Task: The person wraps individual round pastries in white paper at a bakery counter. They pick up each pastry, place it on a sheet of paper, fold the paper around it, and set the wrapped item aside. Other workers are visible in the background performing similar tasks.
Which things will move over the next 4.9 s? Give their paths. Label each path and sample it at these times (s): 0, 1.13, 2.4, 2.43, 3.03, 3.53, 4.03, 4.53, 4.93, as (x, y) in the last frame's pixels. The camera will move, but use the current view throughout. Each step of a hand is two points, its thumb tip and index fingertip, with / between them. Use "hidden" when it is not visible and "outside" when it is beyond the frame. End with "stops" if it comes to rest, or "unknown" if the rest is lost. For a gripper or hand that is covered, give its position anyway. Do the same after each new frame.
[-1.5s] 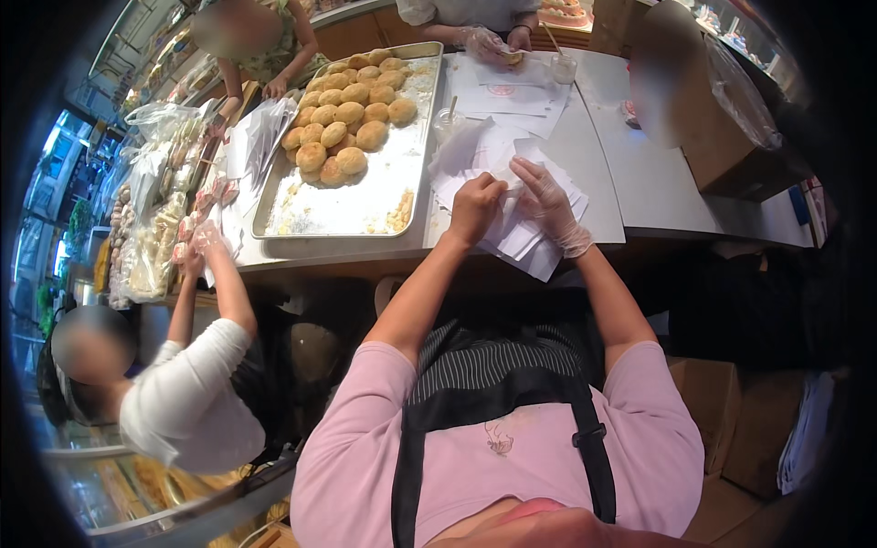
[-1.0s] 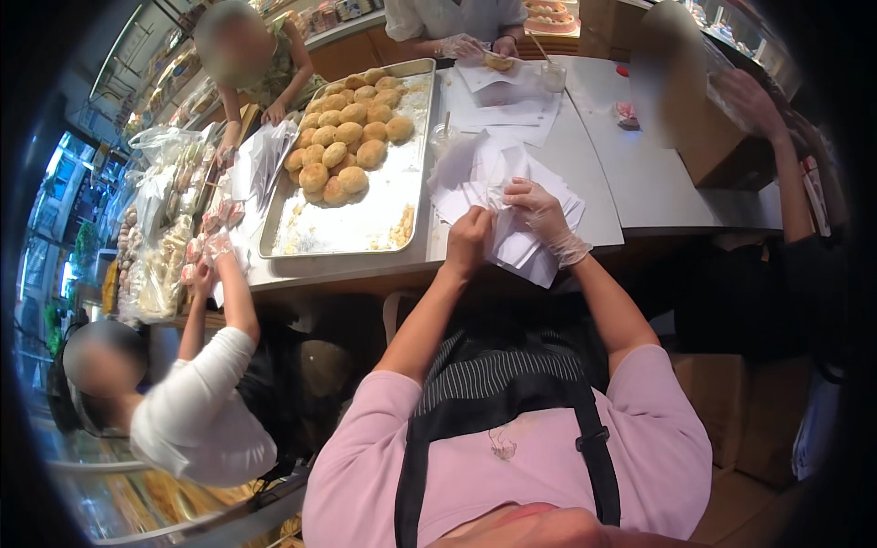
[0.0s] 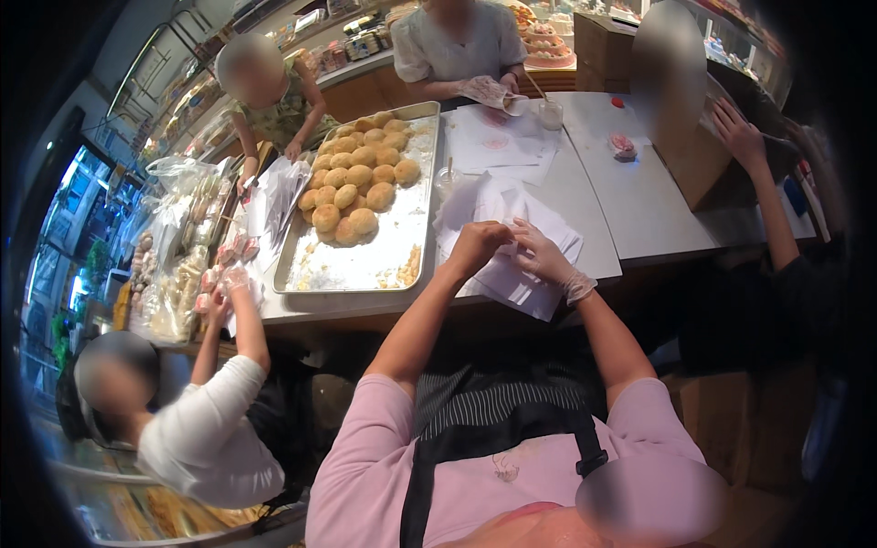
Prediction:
pastry wrapped in white paper: (508, 242) (512, 235) (509, 256) (507, 258) (508, 264) (509, 258) (510, 262) (515, 253) (511, 253)
left hand: (508, 240)/(510, 238) (508, 231)/(500, 229) (503, 261)/(502, 247) (501, 266)/(497, 249) (509, 300)/(509, 282) (498, 271)/(503, 266) (514, 265)/(509, 246) (503, 258)/(510, 248) (505, 258)/(510, 250)
right hand: (519, 254)/(508, 238) (513, 232)/(508, 217) (520, 254)/(512, 243) (521, 255)/(512, 244) (515, 263)/(512, 248) (517, 263)/(510, 250) (520, 263)/(516, 251) (529, 245)/(528, 242) (459, 172)/(468, 151)

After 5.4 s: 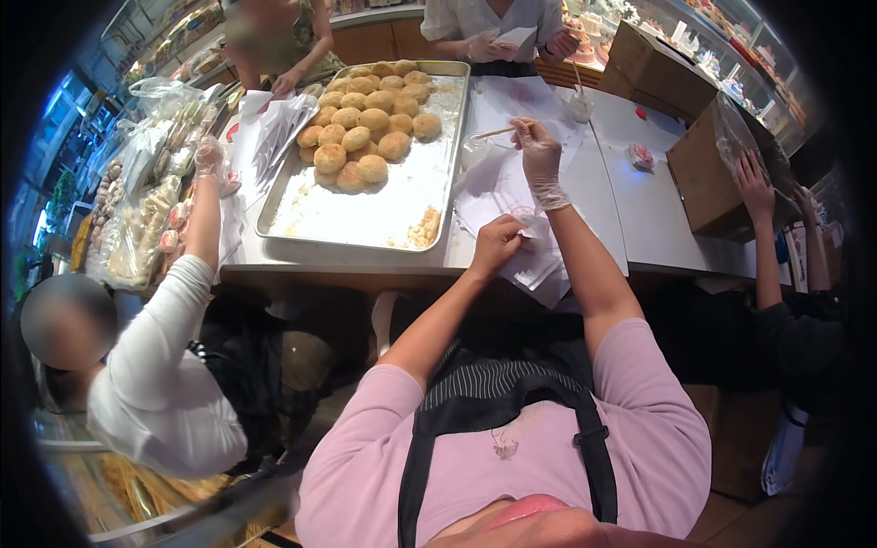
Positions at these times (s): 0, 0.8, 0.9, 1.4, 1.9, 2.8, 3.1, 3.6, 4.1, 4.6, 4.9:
pastry wrapped in white paper: (529, 233) (534, 229) (534, 228) (534, 229) (533, 229) (540, 230) (542, 236) (546, 232) (643, 202) (633, 210) (633, 210)
thin wooden stick: (499, 132) (574, 193) (578, 208) (565, 157) (496, 130) stops
right hand: (513, 124)/(510, 123) (624, 192)/(608, 193) (627, 204)/(612, 206) (605, 147)/(593, 150) (520, 147)/(515, 136) (523, 241)/(542, 206) (522, 252)/(538, 218) (527, 230)/(534, 210) (635, 201)/(639, 187) (544, 157)/(534, 137) (373, 178)/(352, 166)

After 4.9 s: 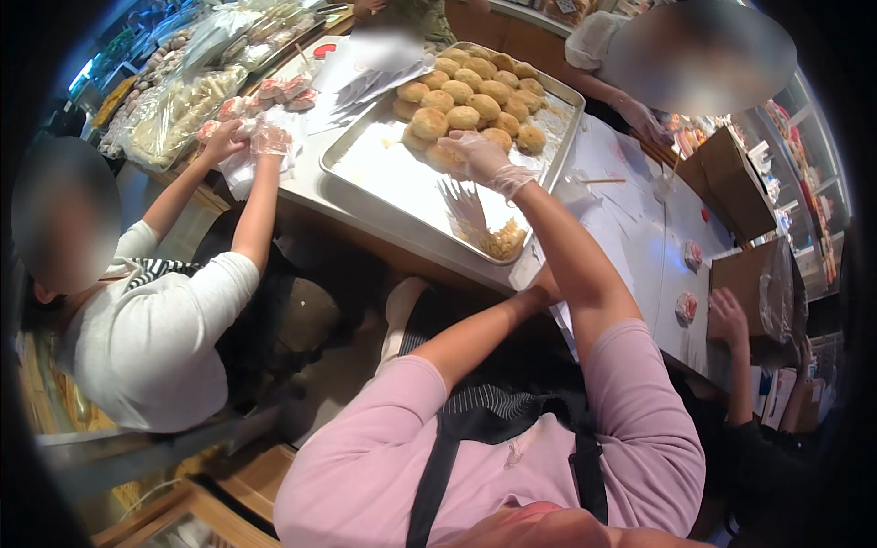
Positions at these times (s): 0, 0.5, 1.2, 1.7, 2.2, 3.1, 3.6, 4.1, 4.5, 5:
round golden pastry: (456, 158) (472, 202) (567, 201) (585, 262) (581, 258) (577, 258) (583, 267) (579, 260) stops
round browned pastry: (438, 158) (472, 229) (469, 213) stops
left hand: (589, 273)/(587, 248) (585, 271)/(587, 258) (564, 260)/(571, 259) (555, 252)/(561, 243) (561, 286)/(555, 253) (561, 291)/(566, 290) (575, 256)/(570, 245) (557, 261)/(560, 247) (541, 261)/(551, 260) (537, 256)/(532, 227)
right hand: (456, 163)/(440, 141) (484, 210)/(463, 192) (550, 211)/(571, 183) (574, 269)/(606, 243) (575, 269)/(598, 245) (574, 269)/(593, 243) (601, 288)/(605, 273) (575, 278)/(584, 261) (584, 283)/(587, 268) (583, 283)/(585, 269)

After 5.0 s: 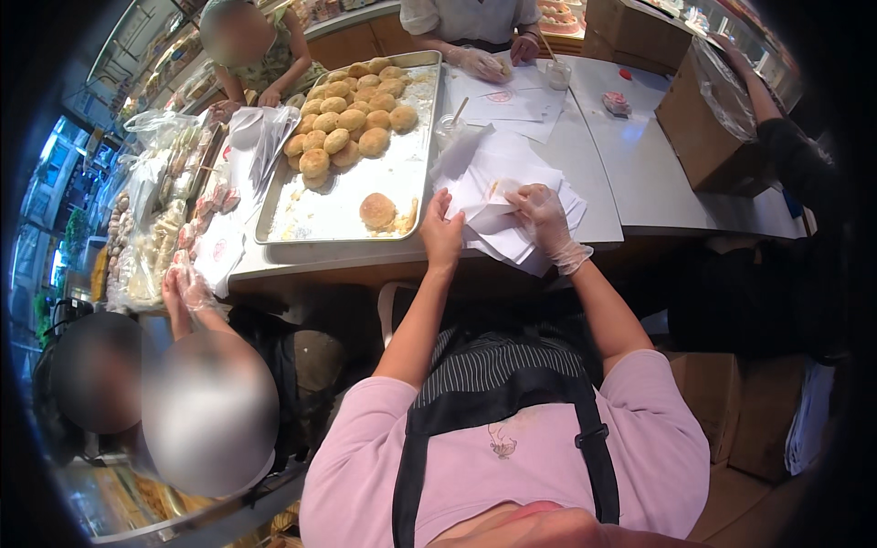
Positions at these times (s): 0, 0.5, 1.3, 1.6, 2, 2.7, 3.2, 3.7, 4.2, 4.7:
white wrapping paper with red stamp: (491, 203) (495, 199) (513, 191) (514, 192) (510, 197) (509, 185) (499, 206) (503, 203) (507, 196) (502, 191)
left hand: (462, 210)/(445, 189) (478, 190)/(465, 176) (503, 206)/(508, 201) (507, 215)/(514, 208) (499, 226)/(513, 215) (504, 160)/(505, 145) (481, 234)/(496, 209) (488, 233)/(501, 218) (500, 196)/(508, 191) (500, 194)/(494, 192)
right hand: (520, 210)/(510, 196) (520, 216)/(511, 198) (525, 206)/(517, 178) (522, 210)/(512, 195) (522, 211)/(519, 206) (522, 213)/(512, 203) (524, 207)/(514, 198) (516, 209)/(511, 197) (512, 208)/(507, 199) (511, 196)/(512, 190)

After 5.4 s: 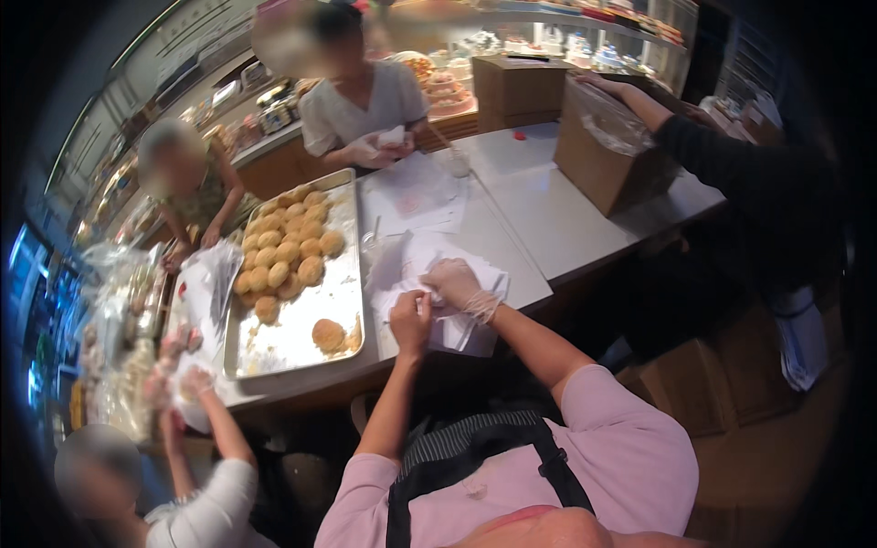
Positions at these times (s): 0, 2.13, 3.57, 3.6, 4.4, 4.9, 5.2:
thin wooden stick: (377, 229) (377, 229) (375, 231) (379, 231) (462, 256) (411, 224) (379, 224)
right hand: (434, 293)/(430, 281) (446, 307)/(437, 300) (389, 216)/(387, 215) (393, 216)/(392, 215) (505, 230)/(496, 238) (439, 201)/(436, 207) (391, 221)/(392, 217)

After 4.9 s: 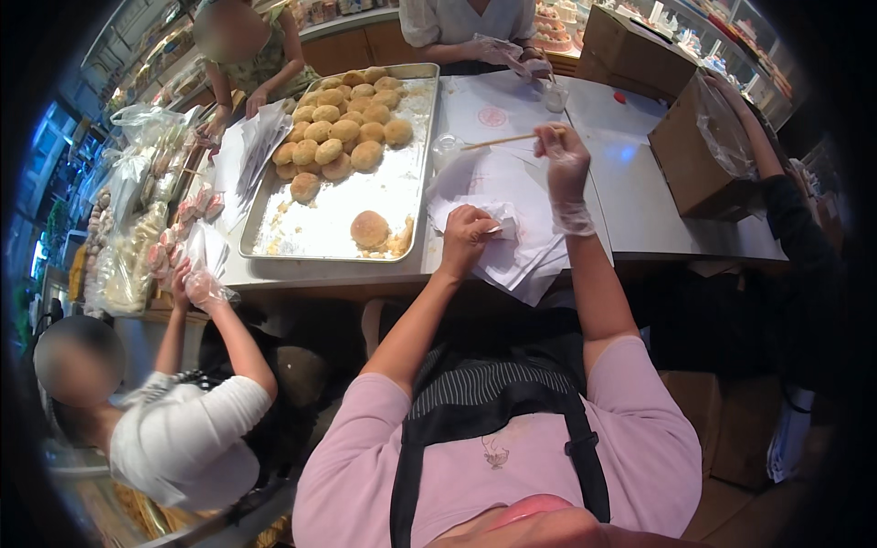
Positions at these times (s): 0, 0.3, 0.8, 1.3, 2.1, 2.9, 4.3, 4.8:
thin wooden stick: (510, 140) (464, 128) (458, 134) stops
round browned pastry: (369, 230) (369, 230) (369, 230) (369, 230) (369, 230) (373, 231) (504, 217) (504, 217)
white wrapping paper with red stamp: (502, 223) (506, 222) (503, 216) (503, 228) (621, 192) (623, 195) (623, 195) hidden
white wrapping paper with red stamp: hidden hidden hidden hidden (503, 218) (503, 218) (504, 232) (506, 235)
left hand: (495, 231)/(494, 228) (496, 230)/(496, 226) (496, 220)/(487, 218) (498, 220)/(496, 208) (478, 220)/(477, 202) (493, 229)/(487, 219) (488, 274)/(501, 249) (507, 277)/(501, 251)
right hand: (542, 128)/(535, 132) (476, 129)/(477, 125) (493, 229)/(508, 192) (497, 227)/(498, 204) (614, 185)/(621, 178) (378, 230)/(368, 224) (528, 241)/(532, 211) (523, 261)/(523, 255)

